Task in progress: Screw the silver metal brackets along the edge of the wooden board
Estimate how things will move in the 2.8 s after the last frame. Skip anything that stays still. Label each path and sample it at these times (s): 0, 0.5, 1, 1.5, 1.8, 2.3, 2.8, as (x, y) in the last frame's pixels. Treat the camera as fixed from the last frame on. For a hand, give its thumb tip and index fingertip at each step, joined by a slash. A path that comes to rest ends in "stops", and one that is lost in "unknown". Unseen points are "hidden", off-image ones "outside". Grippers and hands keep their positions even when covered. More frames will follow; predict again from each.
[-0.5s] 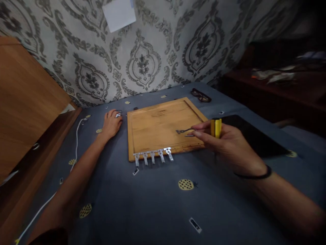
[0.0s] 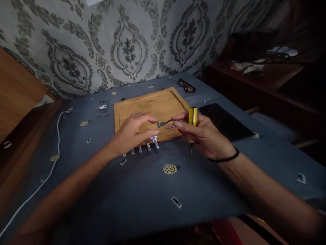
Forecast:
yellow and black screwdriver: (193, 119) (191, 129) (184, 138) (180, 135) (177, 136) stops
silver metal bracket: (163, 123) (163, 131) (166, 136) (166, 137) (165, 139) stops
left hand: (154, 127)/(155, 123) (162, 124)/(159, 129) (163, 138)/(161, 132) (170, 149)/(160, 137) (171, 151)/(161, 138) (170, 150)/(163, 139) (168, 145)/(163, 138)
right hand: (173, 123)/(174, 120) (168, 135)/(169, 133) (166, 143)/(169, 148) (165, 141)/(171, 147) (165, 143)/(170, 148) (164, 144)/(170, 147) (168, 141)/(169, 148)

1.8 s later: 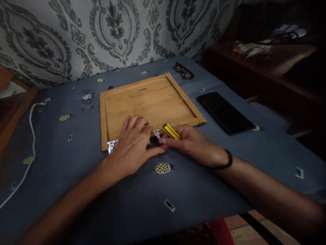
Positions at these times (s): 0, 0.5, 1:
left hand: (164, 148)/(153, 133) (163, 147)/(156, 134) (161, 142)/(155, 133)

